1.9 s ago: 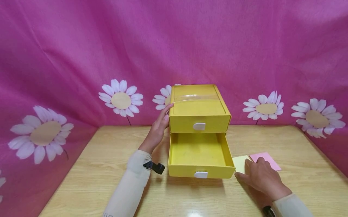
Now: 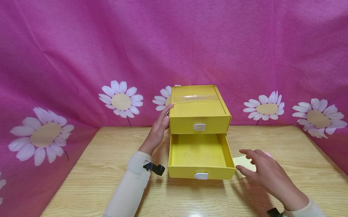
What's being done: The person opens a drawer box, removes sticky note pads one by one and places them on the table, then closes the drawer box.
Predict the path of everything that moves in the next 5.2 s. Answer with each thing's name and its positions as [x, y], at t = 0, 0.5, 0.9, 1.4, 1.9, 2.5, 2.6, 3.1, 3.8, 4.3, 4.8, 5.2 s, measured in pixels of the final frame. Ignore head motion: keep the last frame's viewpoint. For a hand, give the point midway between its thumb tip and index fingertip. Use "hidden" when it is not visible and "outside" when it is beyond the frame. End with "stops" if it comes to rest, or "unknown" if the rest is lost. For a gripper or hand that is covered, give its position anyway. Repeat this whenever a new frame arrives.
right hand: [237, 157] [237, 157] [233, 162] [229, 166] [222, 173] [211, 175] [210, 175] [208, 174] stops

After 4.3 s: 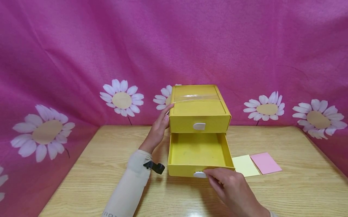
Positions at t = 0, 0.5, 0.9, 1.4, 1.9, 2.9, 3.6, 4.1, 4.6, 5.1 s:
yellow drawer with white tab handle: [200, 157] [200, 157] [200, 156] [200, 156] [200, 155] [199, 153] [199, 149] [198, 146] stops
right hand: [207, 172] [207, 171] [207, 172] [206, 170] [205, 169] [205, 165] [204, 157] [204, 151] [203, 148] [203, 145]

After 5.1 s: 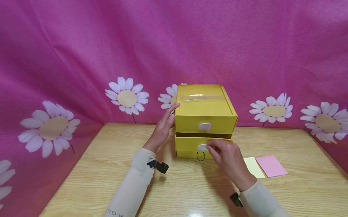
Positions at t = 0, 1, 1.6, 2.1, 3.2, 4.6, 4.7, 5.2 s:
right hand: [208, 146] [207, 142] [207, 140] [207, 140] [208, 141] [205, 160] stops

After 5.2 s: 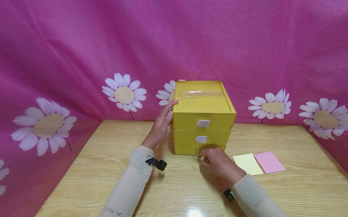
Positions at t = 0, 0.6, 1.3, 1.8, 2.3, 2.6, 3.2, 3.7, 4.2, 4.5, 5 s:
yellow drawer with black loop handle: [200, 149] [199, 149] [199, 149] [199, 150] [199, 151] [199, 151] [200, 152] [200, 154] [200, 156] [200, 157] [201, 159]
right hand: [202, 158] [202, 156] [206, 156] [205, 157] [205, 158] [205, 159] [205, 162] [206, 165] [208, 168] [208, 169] [208, 172]

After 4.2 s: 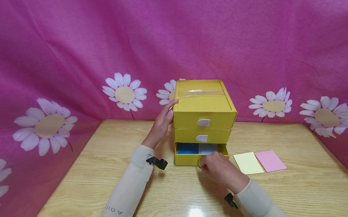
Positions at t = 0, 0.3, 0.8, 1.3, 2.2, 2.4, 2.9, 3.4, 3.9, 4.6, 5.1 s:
yellow drawer with black loop handle: [201, 155] [201, 156] [201, 158] [202, 159] [201, 161] [201, 161] stops
right hand: [209, 167] [209, 168] [209, 171] [209, 174] [208, 178] [209, 178] [209, 180] [208, 182] [206, 185] [198, 167] [193, 159]

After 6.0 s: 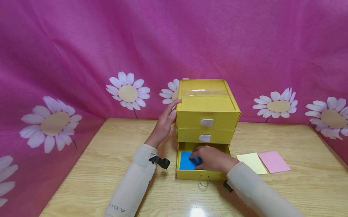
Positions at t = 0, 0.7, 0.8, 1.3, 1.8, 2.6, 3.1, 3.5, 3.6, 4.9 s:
bright blue sticky note pad: [190, 161] [189, 158] [189, 158] [190, 158] [190, 157] [191, 158] [196, 158] [201, 157] [204, 157] [239, 160]
right hand: [193, 161] [193, 160] [193, 160] [192, 160] [192, 158] [196, 159] [200, 159] [205, 158] [208, 158] [241, 163]

